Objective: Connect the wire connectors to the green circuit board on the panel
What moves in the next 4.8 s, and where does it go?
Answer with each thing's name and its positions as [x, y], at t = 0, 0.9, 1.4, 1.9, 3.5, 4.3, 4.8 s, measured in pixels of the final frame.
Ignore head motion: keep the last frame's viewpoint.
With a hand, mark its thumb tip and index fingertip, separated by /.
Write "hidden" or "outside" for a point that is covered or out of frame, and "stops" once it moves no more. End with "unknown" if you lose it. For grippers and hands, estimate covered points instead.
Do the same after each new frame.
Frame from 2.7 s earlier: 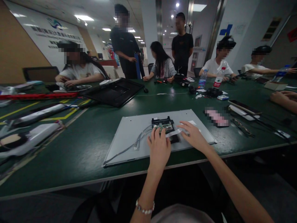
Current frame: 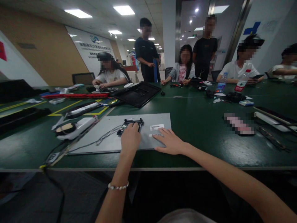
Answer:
short white tape strip: hidden hidden [133, 119] [134, 117] [134, 113] stops
left hand: [136, 132]/[139, 125] [129, 113]/[131, 112] [132, 119]/[131, 119] [135, 118]/[134, 117] [133, 114]/[132, 114] [129, 113]/[132, 112] [129, 113]/[132, 110]

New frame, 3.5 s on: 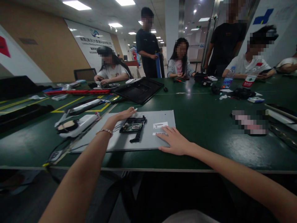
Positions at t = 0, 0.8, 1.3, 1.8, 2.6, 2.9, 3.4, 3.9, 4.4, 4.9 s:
gray metal display panel: [130, 130] [130, 130] [130, 129] [142, 132] [171, 132] [178, 130] [180, 130] stops
green circuit board in black bracket: [133, 126] [133, 126] [133, 126] [133, 126] [133, 126] [133, 126] [133, 126] [182, 125] [183, 127] [184, 128]
left hand: [135, 111]/[134, 111] [131, 110]/[134, 109] [131, 110]/[133, 107] [110, 118]/[110, 118] [122, 115]/[127, 117] [137, 113]/[137, 113] [150, 117]/[146, 113] [173, 131]/[172, 109] [174, 135]/[174, 113] [175, 137]/[175, 116]

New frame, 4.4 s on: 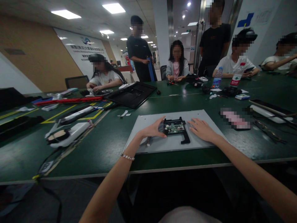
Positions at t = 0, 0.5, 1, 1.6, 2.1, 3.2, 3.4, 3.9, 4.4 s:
short white tape strip: [128, 115] [128, 115] [128, 115] [130, 115] [141, 107] [174, 116] [174, 116] [174, 119] [174, 119]
left hand: [166, 137]/[165, 116] [167, 138]/[167, 119] [147, 121]/[144, 111] [133, 117]/[132, 116] [141, 110]/[142, 104] [172, 120]/[176, 115] [172, 121]/[175, 114] [170, 123]/[171, 121] [168, 120]/[169, 118]

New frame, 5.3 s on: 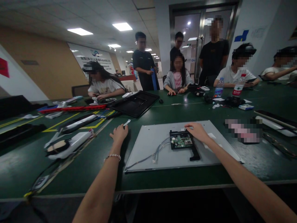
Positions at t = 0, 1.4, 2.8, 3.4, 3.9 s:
long white tape strip: [127, 123] [161, 149] [161, 145] stops
left hand: [127, 125]/[124, 124] [157, 147]/[159, 144] [159, 151]/[160, 144] stops
right hand: [188, 128]/[184, 128] [167, 173]/[161, 161] [168, 170]/[161, 157] [171, 169]/[161, 159] [172, 170]/[163, 161]

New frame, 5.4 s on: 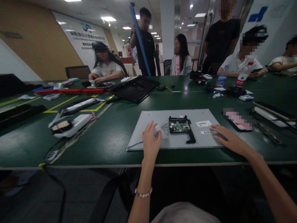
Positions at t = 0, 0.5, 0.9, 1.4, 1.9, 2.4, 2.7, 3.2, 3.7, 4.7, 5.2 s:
gray metal display panel: [177, 129] [166, 128] [146, 127] [130, 127] [130, 127] [131, 126] [131, 127] [129, 128] [128, 125] [129, 126] [139, 129]
green circuit board in black bracket: [180, 126] [180, 126] [180, 126] [180, 126] [131, 121] [128, 115] stops
long white tape strip: [161, 131] [161, 131] [161, 131] [161, 131] [161, 131] [161, 131] [144, 120] [114, 101] [128, 105] stops
short white tape strip: [181, 116] hidden hidden hidden hidden hidden hidden hidden hidden [132, 108] [131, 108]
left hand: [159, 131]/[159, 125] [153, 129]/[153, 122] [154, 129]/[155, 123] [153, 130]/[154, 123] [141, 128]/[133, 118] [137, 120]/[130, 115] [118, 124]/[117, 121] [115, 104]/[116, 103] [127, 110]/[128, 107] [128, 109]/[129, 104] [106, 119]/[104, 118]
right hand: [216, 138]/[210, 128] [198, 145]/[193, 132] [174, 147]/[170, 131] [156, 145]/[154, 131] [155, 144]/[155, 130] [155, 144]/[155, 130] [155, 144]/[155, 131] [155, 144]/[155, 131] [155, 144]/[154, 130] [156, 145]/[155, 131] [171, 146]/[167, 133]

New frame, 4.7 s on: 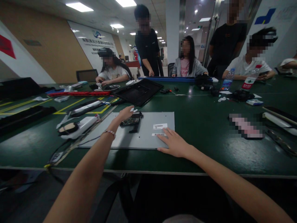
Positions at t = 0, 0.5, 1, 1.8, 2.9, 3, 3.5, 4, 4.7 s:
gray metal display panel: [132, 129] [142, 132] [151, 133] [161, 135] [165, 136] [167, 136] [177, 138] stops
green circuit board in black bracket: [132, 120] [132, 120] [132, 120] [132, 120] [132, 120] [132, 120] [132, 120] [132, 120] [176, 127]
left hand: [132, 112]/[133, 107] [110, 121]/[109, 120] [112, 121]/[113, 121] [120, 126]/[120, 124] [124, 126]/[123, 124] [126, 126]/[125, 124] [137, 128]/[136, 125] [141, 132]/[141, 127] [166, 135]/[164, 114]
right hand: [159, 150]/[158, 135] [175, 153]/[170, 138] [194, 127]/[191, 121] [199, 130]/[197, 121] [203, 133]/[201, 124] [206, 134]/[203, 124] [214, 137]/[212, 127] [214, 139]/[210, 131] [215, 139]/[212, 131]

